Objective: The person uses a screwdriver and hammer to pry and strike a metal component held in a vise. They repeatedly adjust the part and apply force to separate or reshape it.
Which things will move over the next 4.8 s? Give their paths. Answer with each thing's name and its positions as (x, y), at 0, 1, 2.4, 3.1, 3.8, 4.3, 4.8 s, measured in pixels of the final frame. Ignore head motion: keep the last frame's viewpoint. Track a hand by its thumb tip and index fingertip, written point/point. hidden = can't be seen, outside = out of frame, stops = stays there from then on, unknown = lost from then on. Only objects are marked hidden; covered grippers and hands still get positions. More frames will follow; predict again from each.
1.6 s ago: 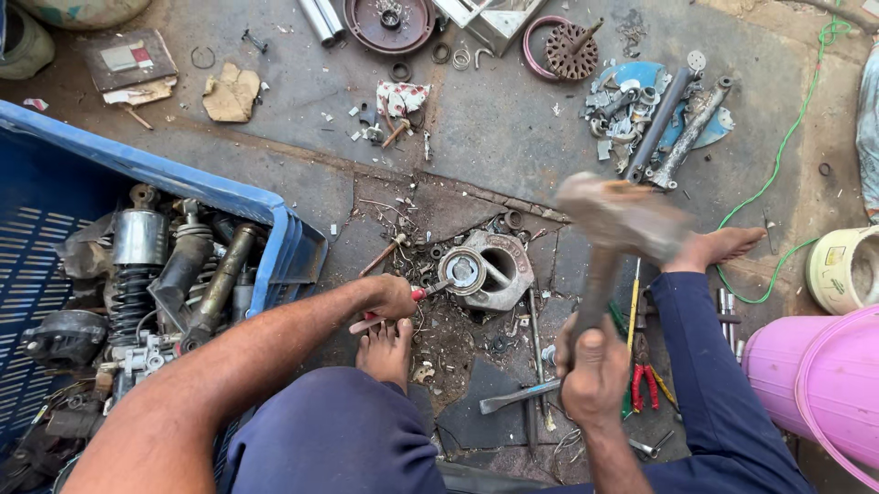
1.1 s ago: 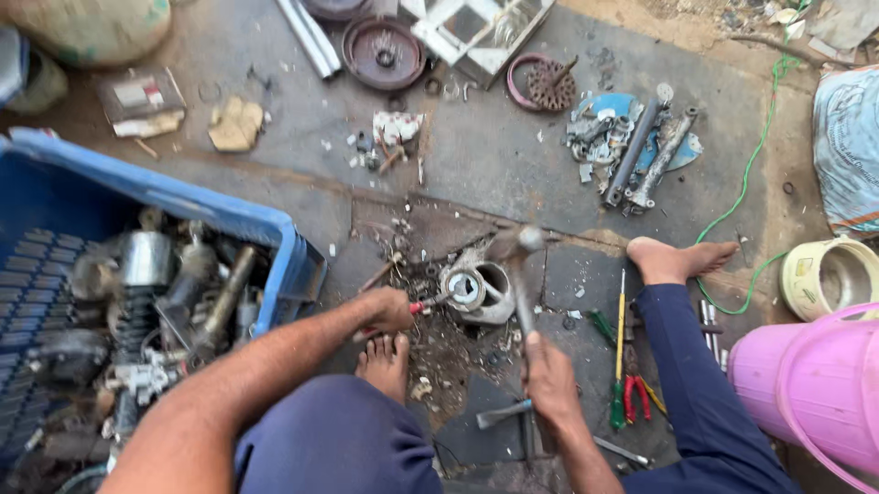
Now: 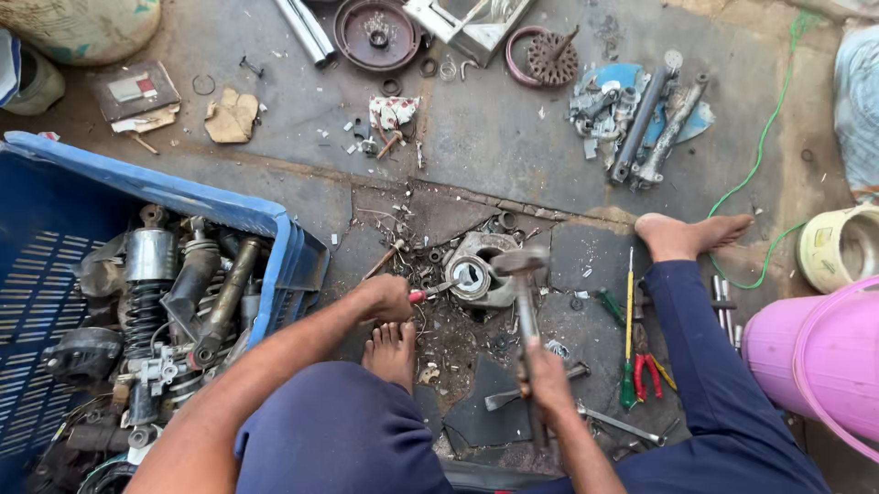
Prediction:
metal-handled sledge hammer: (527, 318) (541, 379) (558, 353) (517, 293) (785, 245) (510, 293) (541, 330)
red-handled pliers: (416, 295) (426, 335) (422, 305) (413, 279) (406, 261) (407, 263) (408, 295)
round metal ring part: (468, 277) (522, 287) (477, 261) stops
left hand: (406, 308)/(396, 305) (416, 361)/(427, 352) (420, 328)/(418, 317) (425, 305)/(423, 299) (421, 286)/(417, 281) (425, 271)/(415, 272) (415, 317)/(411, 316)
right hand: (531, 340)/(520, 357) (532, 303)/(530, 286) (545, 371)/(542, 372) (524, 312)/(529, 325) (710, 289)/(676, 277) (519, 324)/(524, 336) (548, 354)/(533, 374)

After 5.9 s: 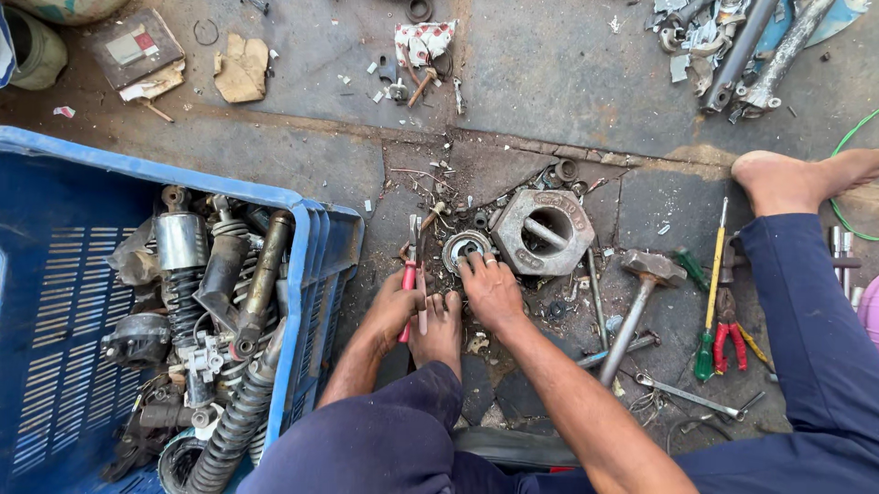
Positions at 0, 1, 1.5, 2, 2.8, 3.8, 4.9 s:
metal-handled sledge hammer: (633, 314) (633, 314) (638, 314) (641, 324) (560, 279) (621, 299) (648, 297)
red-handled pliers: (409, 276) (469, 291) (444, 273) (452, 264) (450, 250) (453, 255) (480, 233)
round metal ring part: (467, 251) (520, 233) (499, 222) (504, 218) stops
left hand: (421, 299)/(428, 278) (468, 317)/(472, 287) (452, 295)/(444, 271) (459, 296)/(440, 275) (443, 256)/(435, 253) (448, 266)/(433, 265) (541, 215)/(541, 201)
right hand: (473, 281)/(464, 259) (540, 250)/(536, 242) (600, 341)/(629, 346) (606, 332)/(607, 336) (565, 282)/(571, 294) (599, 288)/(602, 304) (566, 199)/(567, 197)

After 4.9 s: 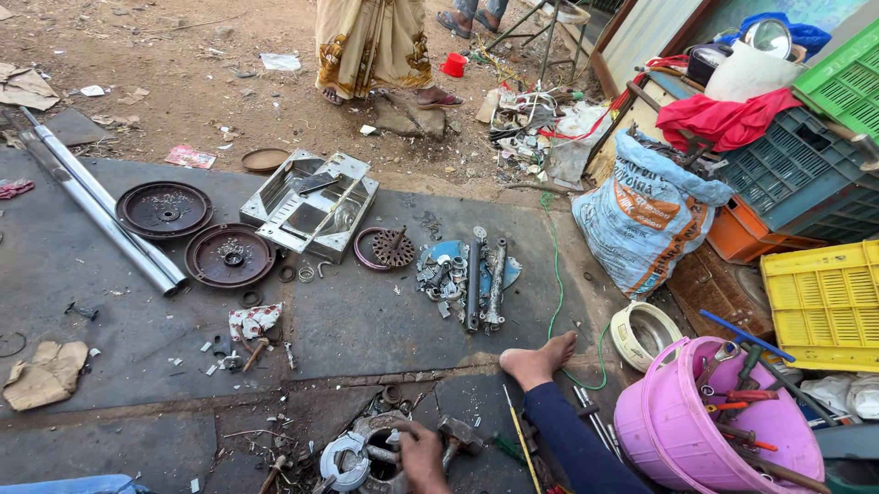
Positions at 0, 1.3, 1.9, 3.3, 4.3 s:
red-handled pliers: (321, 486) outside outside outside outside
round metal ring part: (345, 462) (346, 473) (343, 474) (359, 472) (362, 446)
left hand: (376, 447)/(374, 434) outside outside outside outside
right hand: (395, 426)/(396, 425) (360, 446)/(363, 436) (427, 418)/(409, 419) (364, 458)/(347, 446) (381, 455)/(384, 445)

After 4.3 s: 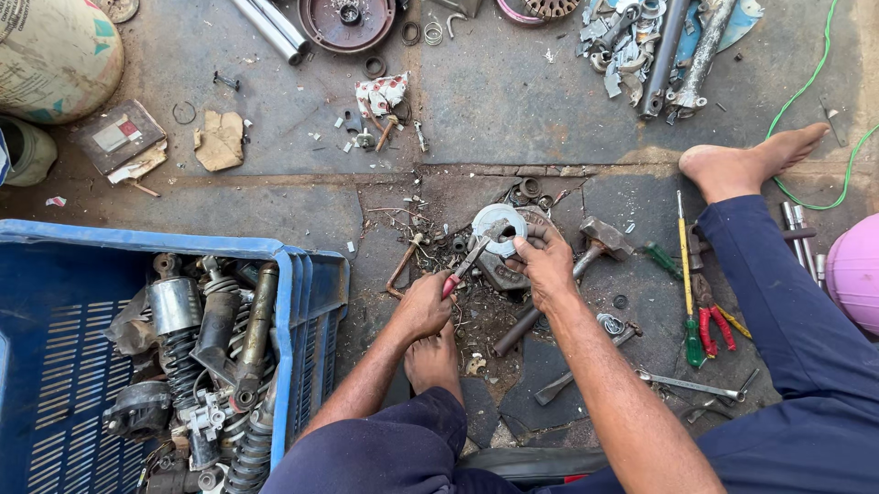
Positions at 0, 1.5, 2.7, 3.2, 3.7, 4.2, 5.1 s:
metal-handled sledge hammer: (574, 273) (574, 273) (603, 307) (498, 336) (493, 357) (562, 313) (620, 357)
left hand: (447, 300)/(450, 282) (447, 299)/(439, 297) (470, 314)/(456, 291) (462, 314)/(461, 293) (466, 310)/(461, 290) (462, 313)/(459, 294) (459, 299)/(459, 283)
right hand: (518, 241)/(521, 231) (518, 248)/(523, 238) (601, 303)/(603, 304) (543, 319)/(559, 335) (573, 312)/(580, 320) (582, 292)/(581, 304) (473, 246)/(475, 236)

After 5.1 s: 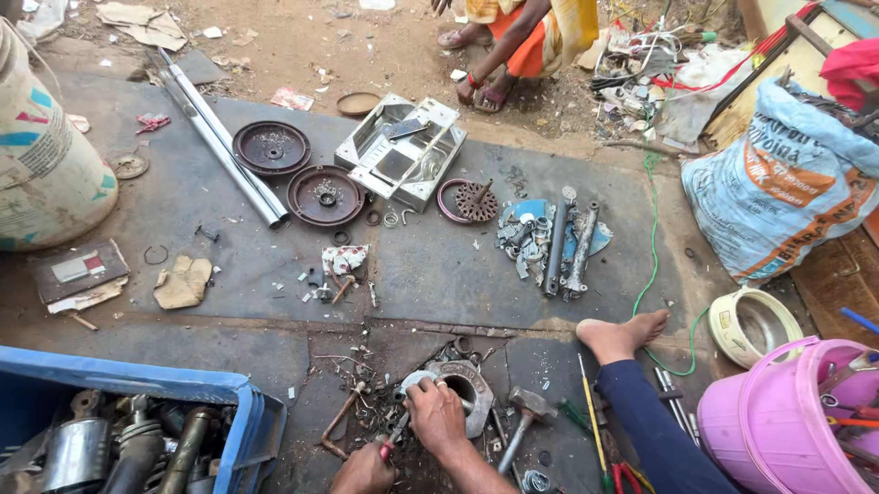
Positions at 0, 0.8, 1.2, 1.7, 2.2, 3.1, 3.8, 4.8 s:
metal-handled sledge hammer: (518, 436) (518, 436) (518, 436) (518, 436) (518, 436) (528, 463) (457, 446) (533, 468)
left hand: (391, 462)/(391, 445) (394, 472)/(389, 442) (396, 474)/(381, 452) (391, 476)/(379, 451) (395, 476)/(380, 458) (399, 473)/(386, 453) stops
right hand: (409, 403)/(412, 394) (433, 401)/(432, 396) (483, 388)/(482, 372) (500, 376)/(499, 369) (493, 394)/(494, 385) (522, 443)/(519, 447) (469, 457)/(480, 470) (522, 470)/(542, 469)

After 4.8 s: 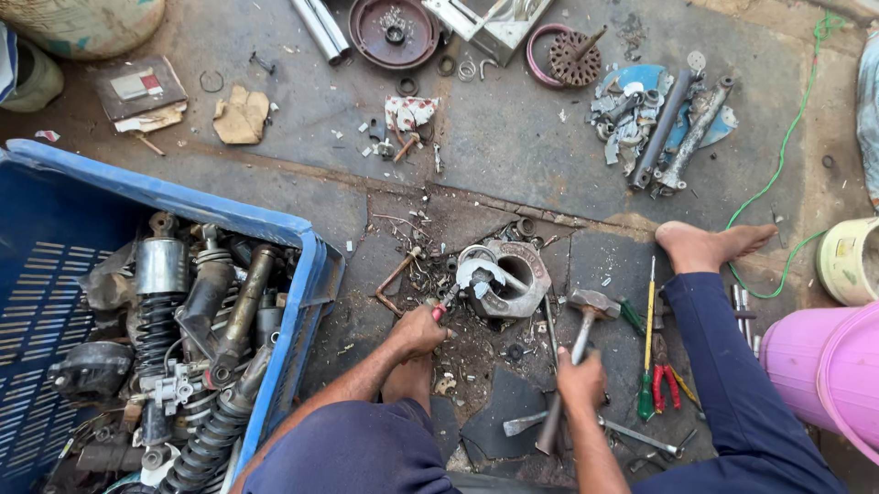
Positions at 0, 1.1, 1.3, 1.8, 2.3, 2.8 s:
metal-handled sledge hammer: (578, 350) (520, 338) stops
curved aluminium casing piece: hidden hidden hidden (518, 254) (551, 267) (639, 126)
right hand: (561, 348)/(581, 351) (527, 287)/(520, 281) (500, 271)/(509, 259) (511, 275)/(509, 270) (547, 279)/(545, 274) (590, 223)/(587, 216)

